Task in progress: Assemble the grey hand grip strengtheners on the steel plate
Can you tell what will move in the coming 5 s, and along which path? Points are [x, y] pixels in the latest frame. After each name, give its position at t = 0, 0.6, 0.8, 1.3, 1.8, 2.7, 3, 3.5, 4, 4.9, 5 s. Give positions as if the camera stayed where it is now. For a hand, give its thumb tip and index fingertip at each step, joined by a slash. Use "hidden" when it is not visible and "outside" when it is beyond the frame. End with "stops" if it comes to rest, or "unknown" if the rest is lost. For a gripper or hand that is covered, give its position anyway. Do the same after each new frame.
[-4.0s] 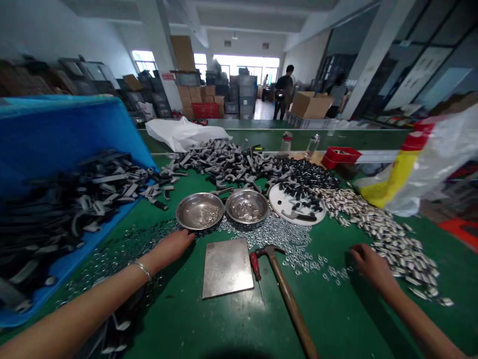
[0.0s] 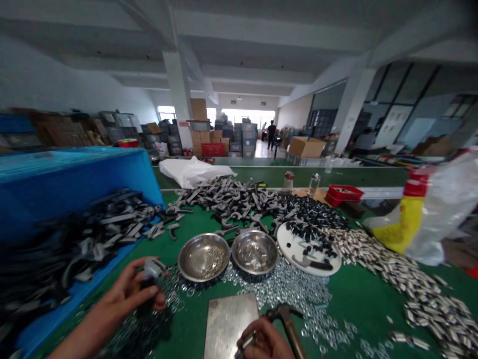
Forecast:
grey and black grip handle with spring socket: [152, 277] outside outside outside outside outside [219, 349] [226, 336] [220, 354] outside outside
silver coil spring: [247, 341] [256, 355] [253, 358] outside outside [206, 358] [210, 335] [217, 317] [207, 331] [214, 351] [210, 347]
black adjustment screw knob: hidden hidden hidden hidden hidden hidden hidden [299, 246] [249, 354] outside outside
left hand: [161, 277]/[160, 257] outside/[220, 348] outside/[218, 355] outside outside outside [218, 340]/[226, 347] [225, 316]/[233, 326] [213, 341]/[223, 347] outside outside
right hand: outside/[248, 340] outside outside outside [181, 346]/[182, 347] outside [287, 300]/[280, 293] [292, 247]/[292, 249] outside/[240, 356] outside outside

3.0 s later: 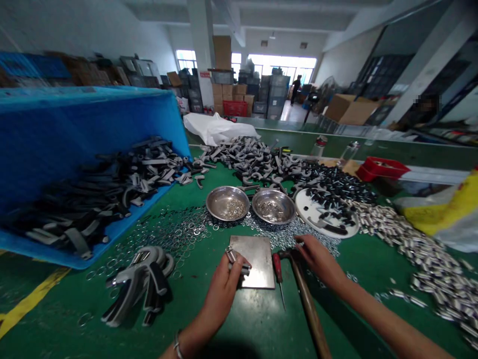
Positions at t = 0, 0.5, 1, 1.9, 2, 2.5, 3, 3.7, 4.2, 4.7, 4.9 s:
grey and black grip handle with spring socket: [239, 264] [244, 257] [239, 267] [235, 286] [234, 284] [230, 288] [236, 299] [255, 297] [255, 285] [263, 275] [257, 260]
silver coil spring: [231, 256] [236, 246] [228, 254] [232, 267] [230, 264] [227, 268] [233, 286] [241, 277] [247, 271] [262, 270] [260, 253]
black adjustment screw knob: hidden [317, 209] [260, 274] [249, 294] [248, 291] [246, 294] [249, 302] [258, 294] [264, 289] [259, 280] [257, 277]
left hand: [240, 257]/[245, 264] [246, 244]/[251, 253] [237, 256]/[243, 263] [238, 273]/[240, 277] [236, 271]/[239, 273] [233, 275]/[234, 280] [241, 290]/[241, 292] [259, 289]/[260, 287] [254, 276]/[257, 277] [267, 275]/[267, 276] [265, 263]/[261, 258]
right hand: [299, 247]/[292, 242] [310, 208]/[310, 211] [261, 282]/[256, 270] [247, 293]/[248, 313] [241, 302]/[247, 298] [238, 308]/[246, 297] [248, 293]/[245, 336] [261, 285]/[258, 319] [261, 297]/[263, 309] [271, 288]/[262, 314] [273, 291]/[270, 298]

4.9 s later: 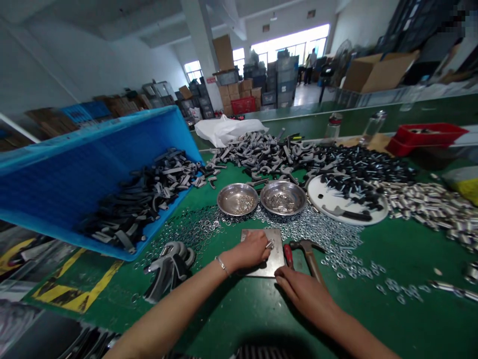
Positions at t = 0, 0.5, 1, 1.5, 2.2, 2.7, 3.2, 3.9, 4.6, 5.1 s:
claw hammer with wooden handle: [313, 266] [313, 266] [307, 278] [299, 251] [315, 274] [308, 257] [287, 252] [332, 254] stops
grey and black grip handle with spring socket: [264, 250] [255, 249] [255, 249] [255, 249] [255, 249] [255, 249] [255, 249] [255, 249] [272, 272] [292, 298]
silver coil spring: [270, 244] [267, 243] [267, 243] [267, 243] [267, 243] [267, 243] [269, 245] [272, 249] [283, 255] [294, 260]
left hand: [272, 253]/[269, 249] [280, 204]/[277, 203] [280, 204]/[281, 204] [287, 270]/[290, 270] [256, 240]/[257, 242] [257, 238]/[256, 242] [267, 264]/[253, 227] [249, 183]/[250, 184] [258, 165]/[259, 158] [251, 293]/[255, 266]
right hand: [278, 278]/[278, 286] [319, 291]/[319, 282] [313, 269]/[309, 266] [290, 266]/[290, 273] [306, 265]/[302, 266] [303, 264]/[299, 267] [284, 250]/[287, 258] [272, 247]/[272, 248] unknown

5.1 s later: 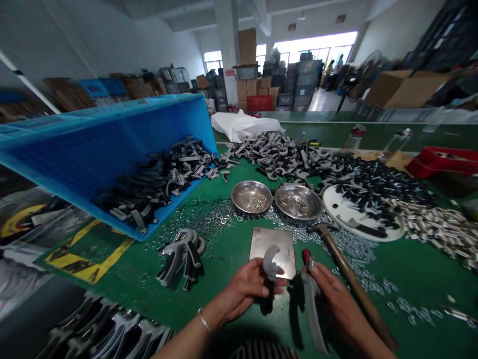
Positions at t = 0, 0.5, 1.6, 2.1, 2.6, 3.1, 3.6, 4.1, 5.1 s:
claw hammer with wooden handle: [347, 271] [347, 271] [347, 271] [347, 271] [347, 271] [347, 271] [347, 271] [347, 271] [337, 246]
grey and black grip handle with spring socket: [311, 302] [282, 315] [276, 289] [273, 254] stops
grey and black hooked grip handle: [270, 273] [258, 294] [275, 262] [271, 236] stops
silver coil spring: [310, 265] [286, 272] [285, 258] [282, 243] [282, 243] [282, 243] [282, 243] hidden hidden
left hand: [273, 290]/[274, 265] [267, 274]/[274, 284] [292, 288]/[280, 258] [293, 206]/[294, 210] [293, 199]/[295, 200] [272, 238]/[270, 239] [276, 244]/[273, 245] [284, 246]/[280, 235] [281, 248]/[280, 240]
right hand: [307, 268]/[302, 277] [282, 284]/[284, 289] [284, 264]/[280, 261] [294, 208]/[296, 206] [294, 208]/[293, 205] [293, 210]/[294, 206] [293, 205]/[294, 205] [290, 235]/[291, 238] [333, 251]/[342, 255]

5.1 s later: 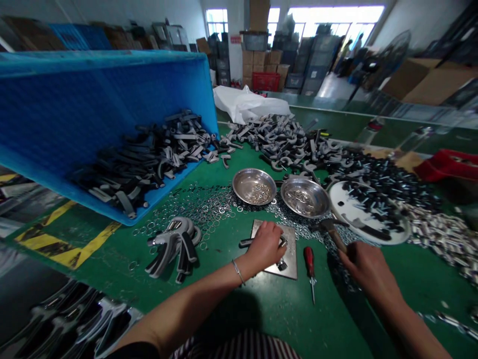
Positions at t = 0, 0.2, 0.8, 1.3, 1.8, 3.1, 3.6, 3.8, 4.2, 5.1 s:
claw hammer with wooden handle: [342, 247] [337, 259] [324, 260] [352, 271] [362, 283] [317, 255] [333, 265] [360, 260] [363, 270] [363, 270]
red-handled screwdriver: [310, 268] [310, 268] [310, 268] [310, 268] [310, 268] [310, 268] [310, 268] [310, 268] [314, 257] [286, 234]
grey and black grip handle with spring socket: [279, 261] [279, 261] [279, 261] [278, 260] [281, 257] [285, 256] [277, 249] [270, 253] [268, 246] [263, 246]
grey and black hooked grip handle: [254, 241] [254, 241] [254, 241] [268, 244] [266, 244] [277, 241] [285, 246] [287, 258] [281, 257] [278, 258]
silver coil spring: hidden hidden hidden [285, 244] [284, 240] hidden hidden [269, 236] stops
black adjustment screw knob: [282, 266] [282, 266] [282, 266] [289, 266] [291, 259] [292, 261] hidden hidden hidden hidden
left hand: [284, 246]/[284, 236] [284, 245]/[283, 232] [269, 256]/[266, 235] [257, 243]/[257, 246] [258, 235]/[260, 237] [280, 263]/[269, 227] [280, 255]/[271, 228] [267, 245]/[262, 224] [270, 253]/[271, 238] [267, 253]/[266, 240]
right hand: [340, 253]/[348, 257] [331, 260]/[327, 256] [320, 261]/[316, 272] [351, 265]/[348, 259] [328, 282]/[320, 274] [328, 276]/[312, 248] [336, 272]/[328, 247] [365, 260]/[357, 246] [308, 256]/[318, 261] [279, 235]/[280, 235]

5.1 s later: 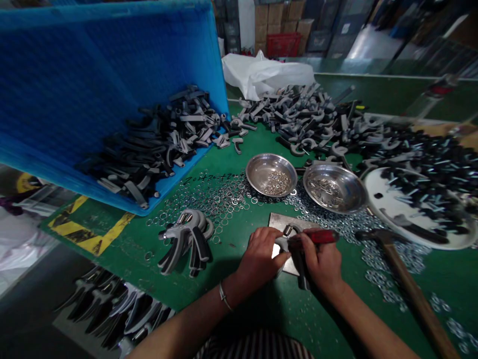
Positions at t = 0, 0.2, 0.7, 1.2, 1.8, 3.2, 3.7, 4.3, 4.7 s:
red-handled screwdriver: [314, 237] [299, 223] [322, 230] [338, 225] [316, 237] [316, 234] [353, 256] hidden hidden
left hand: [287, 253]/[285, 239] [287, 253]/[285, 239] [288, 254]/[284, 238] [288, 253]/[284, 238] [288, 253]/[284, 239] [289, 252]/[285, 238] [276, 191]/[274, 193] [272, 179]/[274, 181] unknown
right hand: [303, 235]/[302, 234] [292, 224]/[295, 228] [315, 227]/[312, 230] [325, 224]/[320, 233] [309, 236]/[307, 236] [308, 231]/[306, 237] [334, 220]/[330, 219] [275, 181]/[276, 174] [280, 176]/[281, 169]

